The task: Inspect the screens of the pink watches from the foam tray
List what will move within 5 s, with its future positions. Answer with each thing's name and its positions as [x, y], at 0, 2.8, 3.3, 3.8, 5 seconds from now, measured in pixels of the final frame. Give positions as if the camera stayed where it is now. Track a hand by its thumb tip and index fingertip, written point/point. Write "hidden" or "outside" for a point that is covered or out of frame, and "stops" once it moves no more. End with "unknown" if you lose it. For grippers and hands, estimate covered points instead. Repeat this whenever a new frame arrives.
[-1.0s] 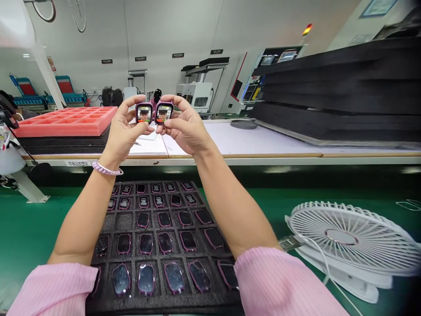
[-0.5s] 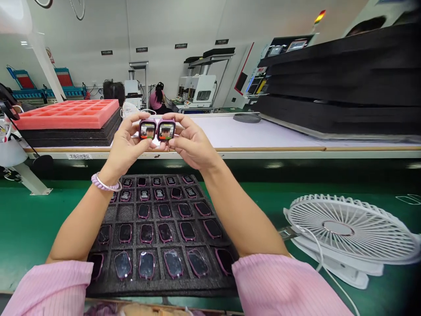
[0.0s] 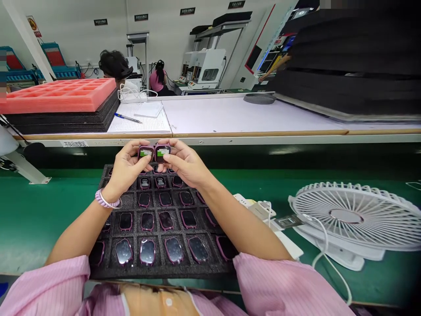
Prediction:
pink smartwatch: [145, 154] hidden hidden [98, 175] [105, 190]
pink smartwatch: [162, 154] [172, 174] [174, 176] [166, 179] [125, 187]
right hand: [161, 158]/[158, 144] [175, 164]/[166, 168] [169, 175]/[168, 172] [167, 187]/[163, 172] [237, 207]/[224, 194]

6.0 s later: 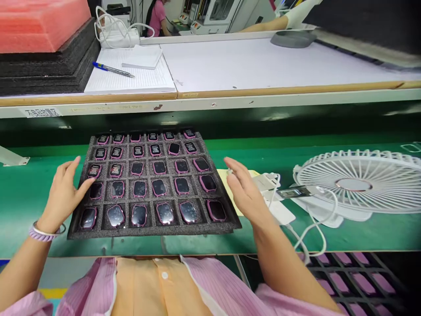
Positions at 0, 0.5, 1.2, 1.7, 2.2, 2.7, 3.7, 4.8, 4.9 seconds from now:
pink smartwatch: [137, 168] [137, 162] [137, 154] [134, 156] stops
pink smartwatch: [159, 167] [155, 163] [148, 157] stops
left hand: [96, 175]/[85, 159] [142, 170]/[135, 165] [147, 162]/[144, 155] [142, 160]/[138, 147] stops
right hand: [225, 173]/[212, 161] [151, 168]/[155, 164] [147, 161]/[144, 150] [152, 156]/[147, 145] [155, 155]/[147, 144] [156, 157]/[148, 146] stops

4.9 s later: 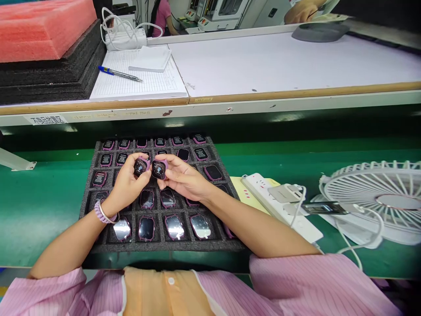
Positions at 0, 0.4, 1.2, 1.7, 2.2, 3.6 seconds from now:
pink smartwatch: [141, 167] [140, 167] [146, 164] [148, 167] stops
pink smartwatch: [159, 169] [158, 169] [164, 164] [165, 166] stops

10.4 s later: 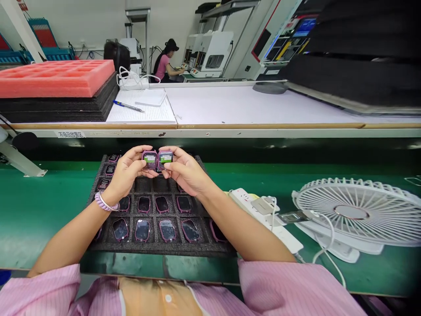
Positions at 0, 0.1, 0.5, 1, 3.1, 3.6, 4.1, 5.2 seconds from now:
pink smartwatch: [150, 160] [150, 155] [147, 113] [144, 96] hidden hidden [114, 145] [145, 184]
pink smartwatch: [166, 159] [166, 155] [169, 114] [169, 97] [215, 149] [198, 153] [187, 155] [162, 185]
left hand: [150, 162]/[150, 149] [150, 159]/[150, 145] [148, 127]/[147, 98] [159, 110]/[145, 76] unknown
right hand: [163, 167]/[160, 151] [164, 163]/[161, 147] [174, 100]/[164, 102] [167, 112]/[162, 81] [221, 146]/[203, 138] unknown

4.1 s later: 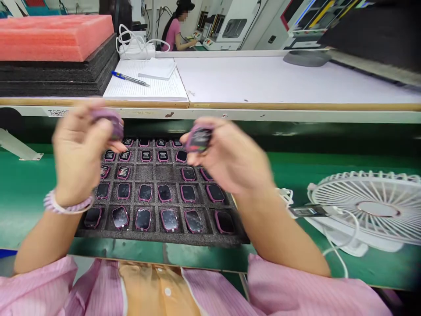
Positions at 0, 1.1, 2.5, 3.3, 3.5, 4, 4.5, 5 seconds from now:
pink smartwatch: [109, 126] [146, 171] [146, 171] hidden hidden hidden hidden hidden
pink smartwatch: [199, 139] [164, 172] [164, 172] hidden hidden hidden hidden hidden
pink smartwatch: [189, 174] [189, 174] [142, 152] [140, 157] stops
pink smartwatch: [207, 175] hidden [155, 152] [158, 155] [157, 157] stops
left hand: [132, 135]/[122, 120] [151, 175]/[151, 160] [151, 155]/[148, 148] [147, 162]/[146, 150] stops
right hand: [190, 140]/[185, 136] [180, 160]/[176, 145] [157, 151]/[154, 143] [162, 160]/[152, 150] [162, 161]/[152, 151] [161, 164]/[152, 152] stops

